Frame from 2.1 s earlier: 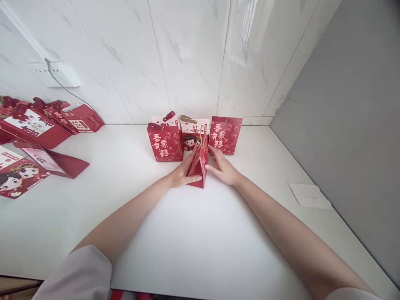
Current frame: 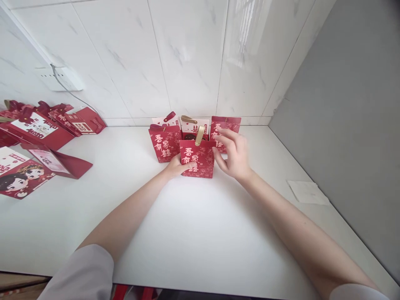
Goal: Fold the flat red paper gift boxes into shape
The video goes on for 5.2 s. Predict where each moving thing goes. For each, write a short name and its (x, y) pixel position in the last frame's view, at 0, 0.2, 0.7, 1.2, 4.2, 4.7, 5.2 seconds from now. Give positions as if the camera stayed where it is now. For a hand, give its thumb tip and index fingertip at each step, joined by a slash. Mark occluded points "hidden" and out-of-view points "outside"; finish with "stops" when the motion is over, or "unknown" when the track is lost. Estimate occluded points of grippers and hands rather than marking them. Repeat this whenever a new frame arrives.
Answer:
red floral gift box with gold ribbon: (197, 159) (200, 163) (202, 162) (203, 162) hidden hidden outside
left hand: (196, 163)/(195, 156) (201, 166)/(200, 154) (201, 167)/(200, 158) (202, 173)/(202, 158) unknown
right hand: (215, 150)/(212, 137) (208, 149)/(196, 139) (222, 147)/(224, 152) (227, 148)/(232, 153) (210, 176)/(212, 178) stops

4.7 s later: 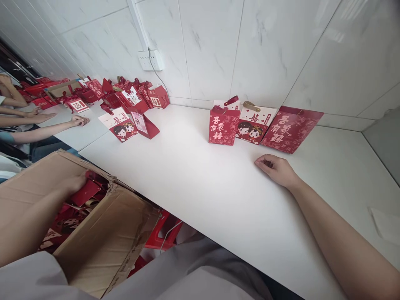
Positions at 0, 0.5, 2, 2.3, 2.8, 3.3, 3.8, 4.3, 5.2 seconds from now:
red floral gift box with red ribbon: (223, 127) (223, 127) (247, 136) stops
right hand: (257, 163)/(257, 165) (257, 161)/(256, 164) (259, 146)/(254, 136) (260, 145)/(256, 135) (259, 146)/(255, 138) (261, 146)/(255, 138) stops

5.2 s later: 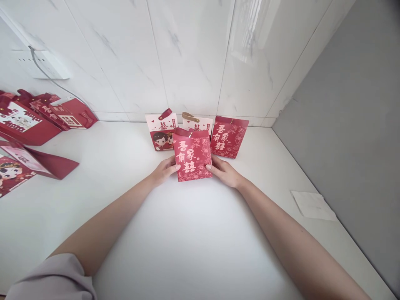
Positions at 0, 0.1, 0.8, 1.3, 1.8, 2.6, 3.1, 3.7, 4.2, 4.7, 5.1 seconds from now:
red floral gift box with red ribbon: (193, 157) (193, 157) (197, 162) (197, 161) (198, 171) (186, 185) (190, 182) (190, 181) (189, 182) (189, 180) (193, 162)
left hand: (181, 166)/(188, 157) (182, 166)/(188, 157) (189, 173)/(189, 160) (190, 172)/(191, 159) (185, 176)/(191, 166) (182, 159)/(178, 171) (189, 162)/(179, 172) (189, 162)/(177, 172) (188, 162)/(178, 172) (192, 163)/(188, 165) (185, 161)/(185, 150)
right hand: (207, 166)/(202, 156) (207, 166)/(202, 157) (204, 173)/(204, 159) (206, 170)/(204, 159) (211, 168)/(219, 144) (202, 179)/(194, 172) (203, 176)/(194, 164) (201, 180)/(192, 165) (196, 184)/(194, 167) (198, 182)/(193, 169) (203, 171)/(201, 156)

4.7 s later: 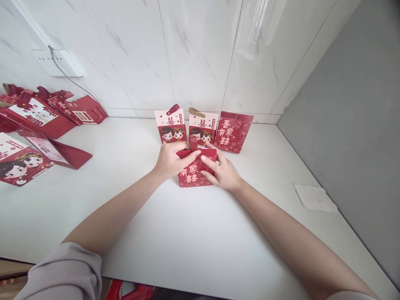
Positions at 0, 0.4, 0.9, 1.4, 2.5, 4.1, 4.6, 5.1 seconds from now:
red floral gift box with red ribbon: (196, 168) (198, 154) (202, 146) (202, 147) (202, 152) (193, 157) (202, 152) (203, 152)
left hand: (198, 152)/(195, 155) (191, 152)/(191, 143) (187, 148)/(196, 147) (188, 149)/(196, 148) (193, 155)/(196, 150) (186, 150)/(195, 145) (196, 163)/(196, 140) (197, 164)/(197, 140)
right hand: (203, 172)/(200, 157) (208, 162)/(206, 149) (215, 155)/(211, 142) (213, 156)/(210, 144) (215, 159)/(207, 152) (196, 177)/(205, 144) (211, 163)/(205, 145) (211, 162)/(206, 145)

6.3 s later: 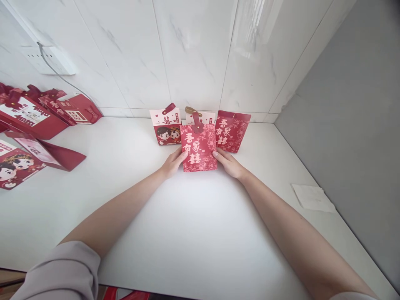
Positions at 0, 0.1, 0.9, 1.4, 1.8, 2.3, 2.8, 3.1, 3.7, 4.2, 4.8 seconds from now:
red floral gift box with red ribbon: (199, 148) (199, 148) (199, 148) (200, 148) (178, 130) (187, 139) (199, 153) (196, 151) (192, 148) (194, 150) (195, 152)
left hand: (187, 152)/(192, 145) (187, 151)/(193, 144) (187, 152)/(192, 144) (189, 153)/(192, 148) (168, 141)/(174, 139) (172, 143)/(182, 141) (185, 152)/(185, 139) (194, 164)/(188, 140) (187, 154)/(188, 141) (189, 156)/(190, 140) (190, 159)/(190, 140)
right hand: (214, 152)/(206, 147) (214, 152)/(206, 147) (214, 152)/(207, 147) (218, 150)/(207, 149) (220, 150)/(208, 153) (217, 151)/(207, 156) (208, 160)/(207, 161) (203, 169)/(205, 166) (205, 165)/(202, 164) stops

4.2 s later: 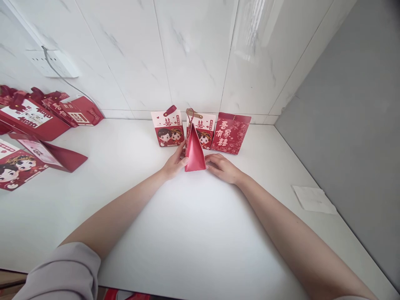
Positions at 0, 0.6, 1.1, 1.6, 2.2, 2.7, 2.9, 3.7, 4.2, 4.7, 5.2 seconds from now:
red floral gift box with red ribbon: (194, 152) (196, 153) (197, 154) (192, 153) (176, 137) (195, 165) (197, 168) (209, 173) stops
left hand: (190, 157)/(190, 142) (191, 160)/(190, 142) (192, 163)/(188, 140) (184, 157)/(195, 148) (158, 137)/(181, 138) unknown
right hand: (205, 167)/(203, 165) (206, 168)/(203, 165) (206, 168)/(203, 165) (206, 168)/(203, 164) (207, 168)/(203, 164) (205, 165)/(205, 146) (205, 161)/(208, 141) (238, 164)/(230, 156) (238, 165)/(234, 160) (226, 148)/(221, 149) (211, 148)/(213, 148)

